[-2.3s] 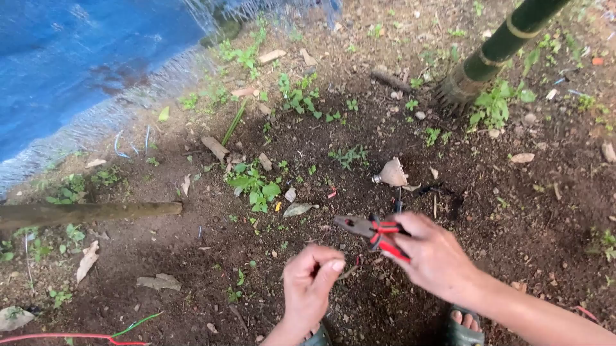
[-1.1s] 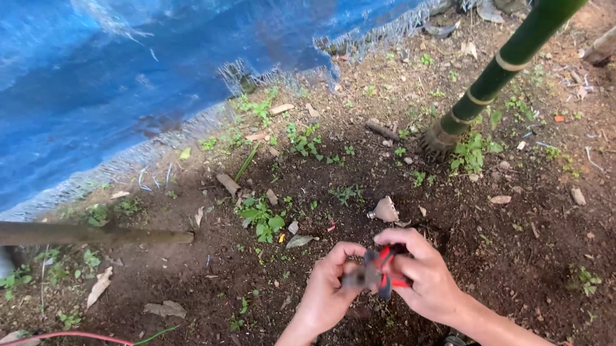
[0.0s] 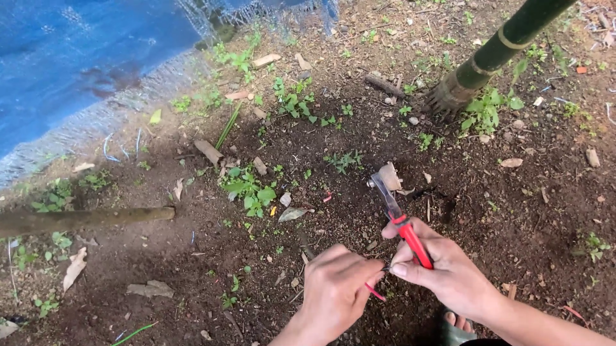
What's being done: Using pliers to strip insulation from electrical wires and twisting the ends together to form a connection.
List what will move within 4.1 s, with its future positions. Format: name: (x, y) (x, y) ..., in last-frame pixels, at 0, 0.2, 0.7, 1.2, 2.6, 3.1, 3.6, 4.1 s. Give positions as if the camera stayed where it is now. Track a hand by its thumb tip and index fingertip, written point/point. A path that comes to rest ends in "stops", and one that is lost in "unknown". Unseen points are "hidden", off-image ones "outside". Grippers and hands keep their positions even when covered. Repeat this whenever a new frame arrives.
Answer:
red and black pliers: (401, 224) (397, 223) (410, 228) (393, 229) (376, 262) (375, 258) (374, 260) (380, 269)
short cable with red and black wires: (370, 285) (308, 256) (343, 256) (346, 269) (349, 277) (348, 271) (347, 277) (337, 317)
left hand: (380, 266)/(381, 275) (371, 261)/(381, 271) (341, 259)/(350, 249) (342, 273)/(355, 270) (348, 267)/(359, 273) (344, 260)/(350, 275) (343, 264)/(354, 264) (351, 282)/(352, 297)
right hand: (397, 270)/(397, 278) (391, 264)/(397, 270) (413, 263)/(401, 237) (401, 251)/(389, 230) (378, 277)/(367, 260) (387, 264)/(378, 263) (380, 284)/(364, 264) (392, 277)/(366, 267)

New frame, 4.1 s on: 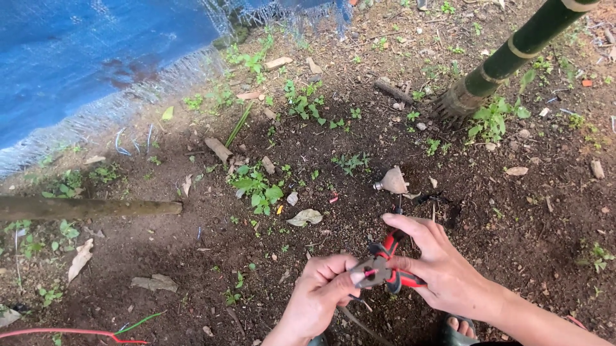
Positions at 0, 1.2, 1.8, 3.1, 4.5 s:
red and black pliers: (389, 266) (387, 272) (398, 245) (403, 235) (409, 229)
short cable with red and black wires: (346, 309) (347, 306) (347, 278) (382, 270) (387, 276)
left hand: (361, 276)/(361, 291) (362, 270)/(369, 282) (347, 257)/(355, 264) (381, 270)/(384, 274) (378, 272)/(383, 284)
right hand: (399, 274)/(375, 262) (395, 303)/(370, 288) (411, 274)/(386, 241) (395, 269)/(387, 267) (402, 273)/(403, 277)

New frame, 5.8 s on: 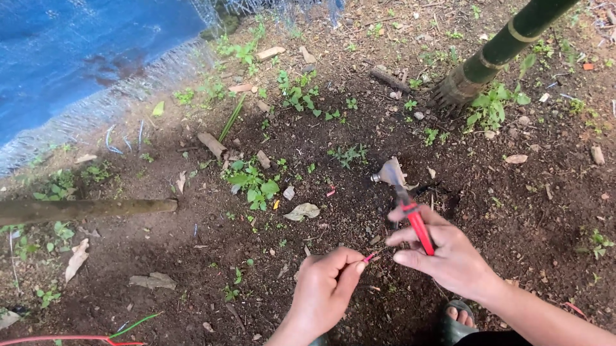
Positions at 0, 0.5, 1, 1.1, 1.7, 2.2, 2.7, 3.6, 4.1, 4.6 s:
red and black pliers: (410, 210) (399, 249) (389, 241) (389, 242) (384, 263) (380, 272) (377, 271) (376, 265) (370, 252) (363, 228)
short cable with red and black wires: (366, 261) (376, 273) (346, 255) (343, 254) (355, 276) (321, 252) (348, 265) (327, 243) (321, 238) (334, 233)
left hand: (363, 263)/(365, 272) (376, 274)/(375, 284) (347, 256)/(347, 264) (343, 255)/(346, 260) (358, 269)/(358, 276) (353, 284)/(350, 286) (367, 293)/(366, 276) (368, 287)/(342, 298) (356, 266)/(341, 280) (343, 240)/(338, 249)
right hand: (398, 258)/(390, 246) (389, 265)/(402, 266) (393, 274)/(384, 246) (393, 275)/(383, 247) (394, 274)/(379, 254) (391, 257)/(395, 256) (382, 277)/(377, 266) (381, 268)/(378, 267) (399, 249)/(373, 240) (381, 224)/(378, 216)

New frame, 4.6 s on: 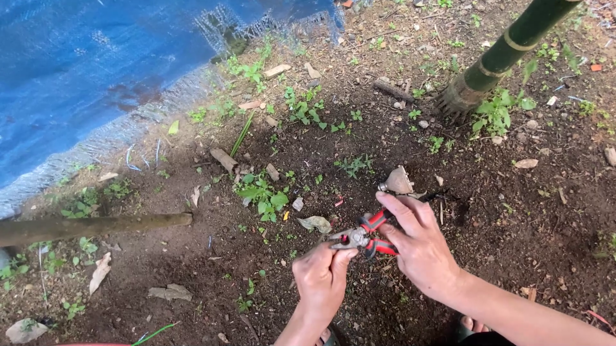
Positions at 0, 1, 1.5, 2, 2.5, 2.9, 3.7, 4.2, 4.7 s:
red and black pliers: (368, 236) (355, 230) (362, 247) (365, 246) (366, 241) (367, 236) (376, 254) stops
short cable with red and black wires: (339, 242) (331, 237) (338, 249) (335, 252) (340, 263) (344, 260) (348, 251) stops
left hand: (347, 249)/(344, 257) (329, 241)/(342, 240) (334, 247)/(346, 249) (340, 259)/(341, 266) (340, 253)/(334, 270) (341, 247)/(334, 266) (347, 253)/(352, 261) (346, 253)/(350, 264) (353, 253)/(357, 258)
right hand: (386, 232)/(383, 224) (381, 248)/(356, 234) (392, 278)/(352, 264) (397, 254)/(382, 248) (405, 244)/(389, 235) (396, 232)/(394, 225) (408, 287)/(364, 267) (395, 282)/(376, 276) (385, 278)/(371, 274)

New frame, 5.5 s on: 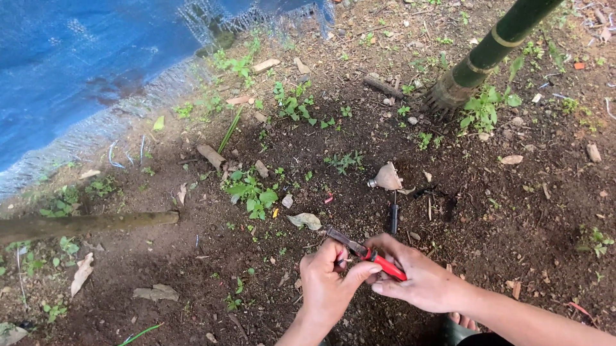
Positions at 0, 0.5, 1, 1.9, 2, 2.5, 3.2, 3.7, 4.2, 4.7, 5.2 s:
red and black pliers: (369, 255) (372, 257) (365, 249) (373, 279) (375, 281) (373, 270) (367, 266) (363, 265) (376, 231) (404, 185) (401, 215)
short cable with red and black wires: (342, 262) (343, 266) (336, 243) (353, 323) (352, 324) (351, 315) (337, 255) (324, 262) (333, 248) (304, 273) (326, 261)
left hand: (378, 265)/(348, 267) (379, 269)/(346, 274) (339, 245)/(345, 244) (343, 305)/(355, 300) (347, 305)/(357, 301) (341, 283)/(341, 284) (338, 259)/(338, 269) (349, 265)/(337, 263) (321, 255)/(315, 268) (304, 278)/(307, 266) (332, 264)/(335, 261)
right hand: (373, 289)/(364, 258) (368, 275)/(371, 268) (379, 278)/(363, 270) (400, 261)/(370, 261) (404, 255)/(361, 257) (386, 260)/(393, 273) (367, 295)/(346, 278) (368, 294)/(360, 295) (383, 258)/(371, 248) (416, 204)/(408, 191) (402, 223)/(395, 208)

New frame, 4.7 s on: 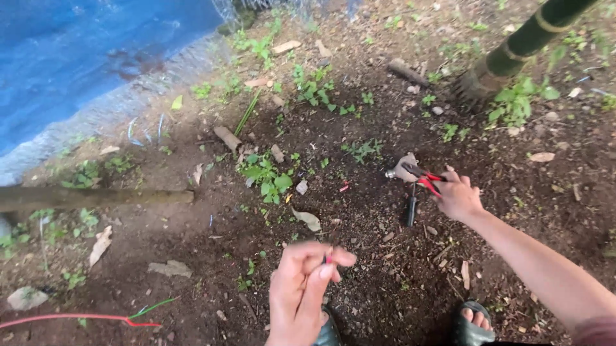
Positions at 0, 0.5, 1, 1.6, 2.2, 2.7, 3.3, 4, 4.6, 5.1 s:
red and black pliers: (424, 179) (420, 210) (422, 211) (427, 214) stops
short cable with red and black wires: (327, 259) (347, 250) (364, 245) (380, 271) (377, 276) (373, 282) (383, 287) (372, 282) (372, 284) (366, 230)
left hand: (327, 264)/(331, 252) (353, 253)/(355, 250) (368, 250)/(359, 253) (390, 270)/(390, 273) (389, 279)/(379, 290) (385, 283)/(380, 281) (395, 282)/(396, 284) (350, 264)/(372, 256) (386, 272)/(383, 284) (366, 233)/(377, 225)
right hand: (437, 199)/(429, 186) (420, 217)/(413, 202) (380, 236)/(374, 227) (396, 283)/(409, 295) (390, 275)/(400, 276) (407, 286)/(393, 264) (405, 283)/(410, 288) (394, 292)/(408, 310) (388, 264)/(393, 258) (365, 260)/(353, 239)

